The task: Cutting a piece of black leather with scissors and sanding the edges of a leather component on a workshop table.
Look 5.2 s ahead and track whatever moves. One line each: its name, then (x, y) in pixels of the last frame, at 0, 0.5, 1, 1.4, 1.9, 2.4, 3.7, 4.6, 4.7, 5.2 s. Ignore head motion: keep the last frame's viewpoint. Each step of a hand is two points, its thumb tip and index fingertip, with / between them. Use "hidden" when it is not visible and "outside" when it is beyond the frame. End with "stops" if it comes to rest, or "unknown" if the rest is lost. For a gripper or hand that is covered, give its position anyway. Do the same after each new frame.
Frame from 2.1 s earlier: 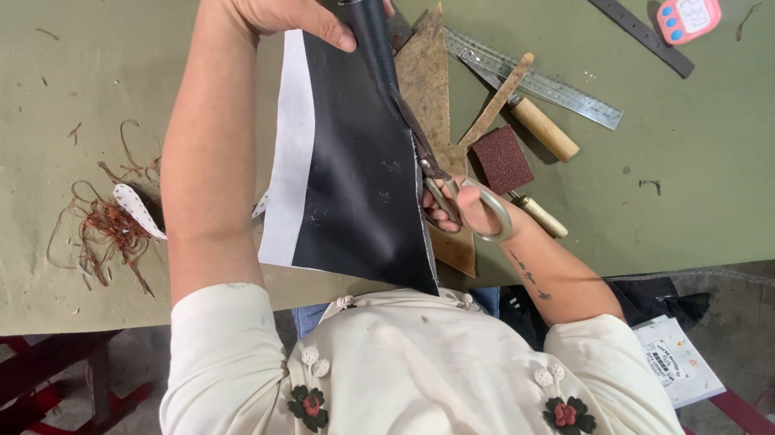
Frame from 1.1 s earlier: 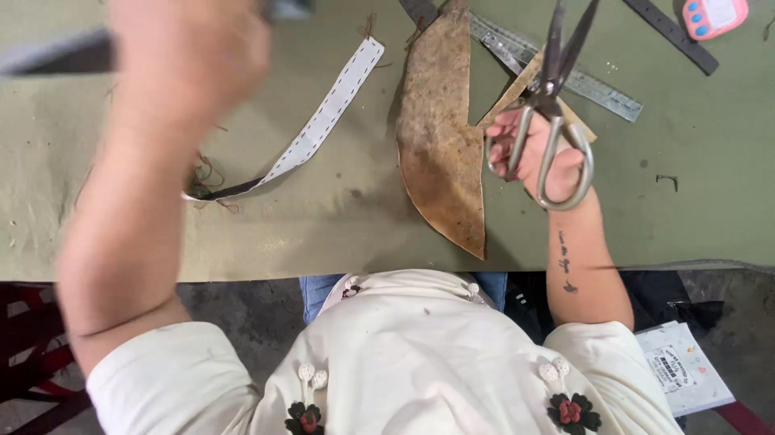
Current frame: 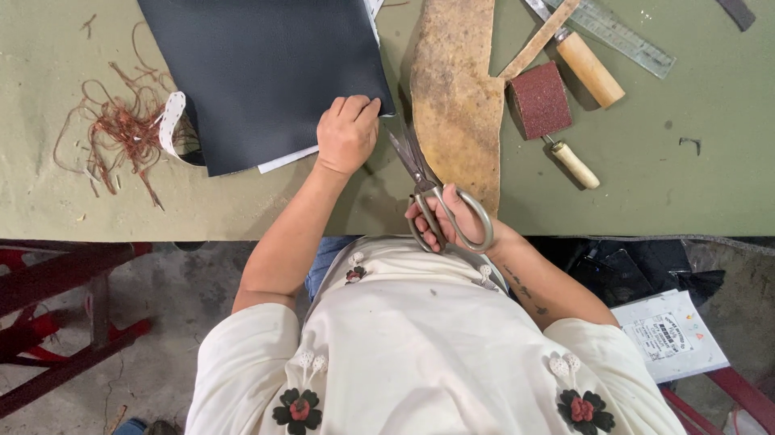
large metal scissors: (431, 196) (424, 187) (417, 163) (415, 164) (412, 167) (412, 155) (412, 159) (412, 145) stops
left hand: (371, 109)/(377, 105) (375, 108)/(382, 105) (377, 109)/(381, 110) (381, 112)/(382, 114) (382, 112)/(382, 116) (381, 113)/(382, 114) (368, 116)/(406, 120) (385, 101)/(390, 131) (384, 103)/(389, 131) (385, 109)/(389, 135)
right hand: (453, 182)/(412, 215) (446, 172)/(404, 209) (447, 146)/(397, 182) (445, 155)/(396, 188) (442, 155)/(394, 189) (461, 143)/(388, 177) (439, 143)/(397, 183) (463, 141)/(384, 170) (465, 136)/(386, 168) (446, 140)/(390, 173)

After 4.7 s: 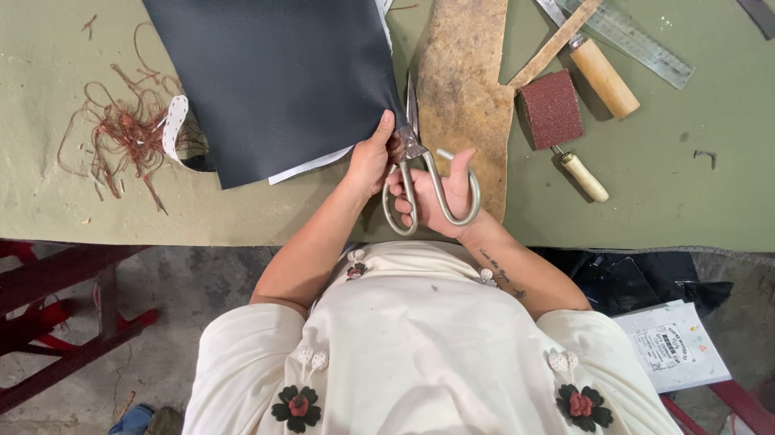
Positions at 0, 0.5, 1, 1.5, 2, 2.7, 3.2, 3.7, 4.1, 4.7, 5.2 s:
large metal scissors: (415, 155) (412, 158) (414, 147) (418, 138) (417, 137) (417, 136) (419, 127) (420, 122) (422, 119) (423, 110) (423, 103)
left hand: (389, 112)/(394, 140) (390, 117)/(393, 143) (397, 121)/(402, 152) (398, 122)/(400, 151) (401, 119)/(405, 157) (400, 115)/(395, 146) (403, 124)/(401, 153) (406, 123)/(394, 153) (397, 132)/(387, 148) (391, 133)/(387, 141) (372, 132)/(382, 131)
right hand: (471, 152)/(390, 181) (451, 153)/(393, 185) (465, 142)/(391, 172) (473, 131)/(392, 162) (456, 123)/(398, 160) (457, 123)/(396, 161) (471, 115)/(394, 151) (466, 116)/(398, 148) (457, 114)/(404, 147) (462, 104)/(403, 134) (465, 98)/(405, 133)

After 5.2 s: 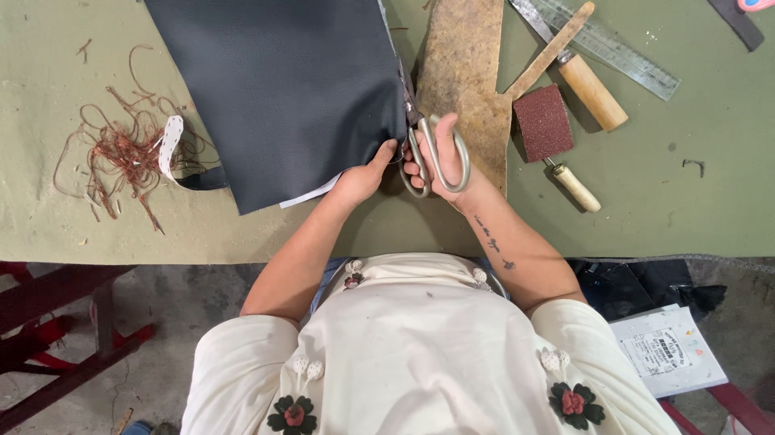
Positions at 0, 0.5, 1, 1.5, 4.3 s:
large metal scissors: (417, 121) (415, 121) (417, 119) (479, 72) (502, 202)
left hand: (367, 147)/(377, 145) (377, 155)/(383, 151) (377, 166)/(381, 161) (396, 157)/(381, 148) (238, 4)/(211, 11)
right hand: (457, 116)/(400, 149) (443, 114)/(402, 148) (448, 105)/(394, 140) (494, 77)/(447, 99) outside

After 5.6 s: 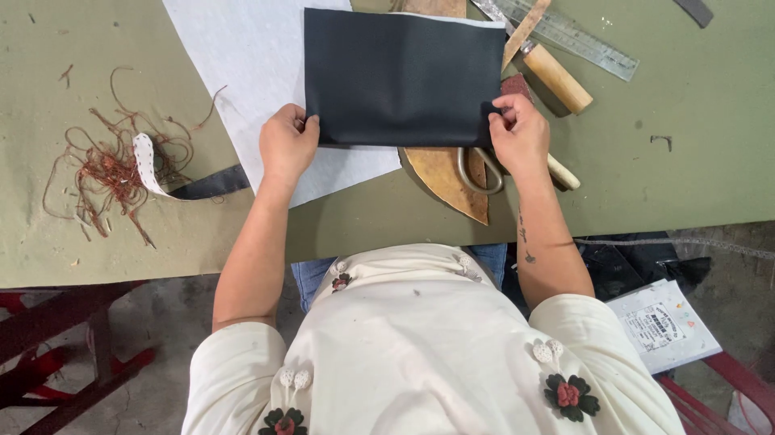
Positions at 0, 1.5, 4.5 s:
smooth black leather sheet: (403, 80) (404, 78) outside
left hand: (313, 122)/(310, 125) (359, 122)/(367, 115) outside
right hand: (493, 117)/(494, 106) (447, 115)/(444, 107) outside

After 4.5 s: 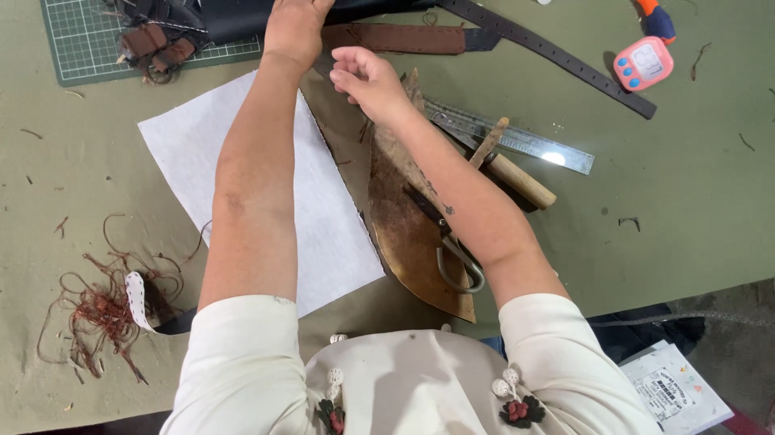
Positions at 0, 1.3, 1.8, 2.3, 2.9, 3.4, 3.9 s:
scuffed black leather piece with white backing: (303, 205) (264, 213) (268, 220) (272, 216) (276, 232) (271, 231) (275, 221)
left hand: (301, 32)/(330, 1) (291, 313)/(258, 290) (277, 335)/(277, 310) (275, 322)/(245, 311) (255, 336)/(250, 332) (268, 310)/(234, 303) (209, 245)/(190, 242)
right hand: (336, 72)/(332, 56) (371, 299)/(372, 265) (368, 322)/(365, 291) (363, 320)/(362, 299) (319, 313)/(290, 300) (312, 314)/(314, 248) (315, 204)/(341, 166)

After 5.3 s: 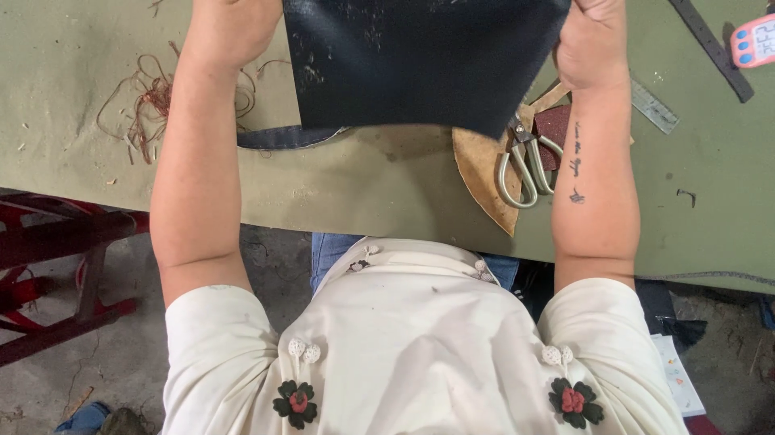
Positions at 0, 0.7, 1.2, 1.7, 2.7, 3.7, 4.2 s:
scuffed black leather piece with white backing: (412, 54) (419, 43) (423, 36) (426, 33) hidden (345, 88) (331, 92)
knife with thick wooden handle: (591, 96) (591, 96) (591, 96) (591, 96) (591, 96) (673, 182) (630, 143)

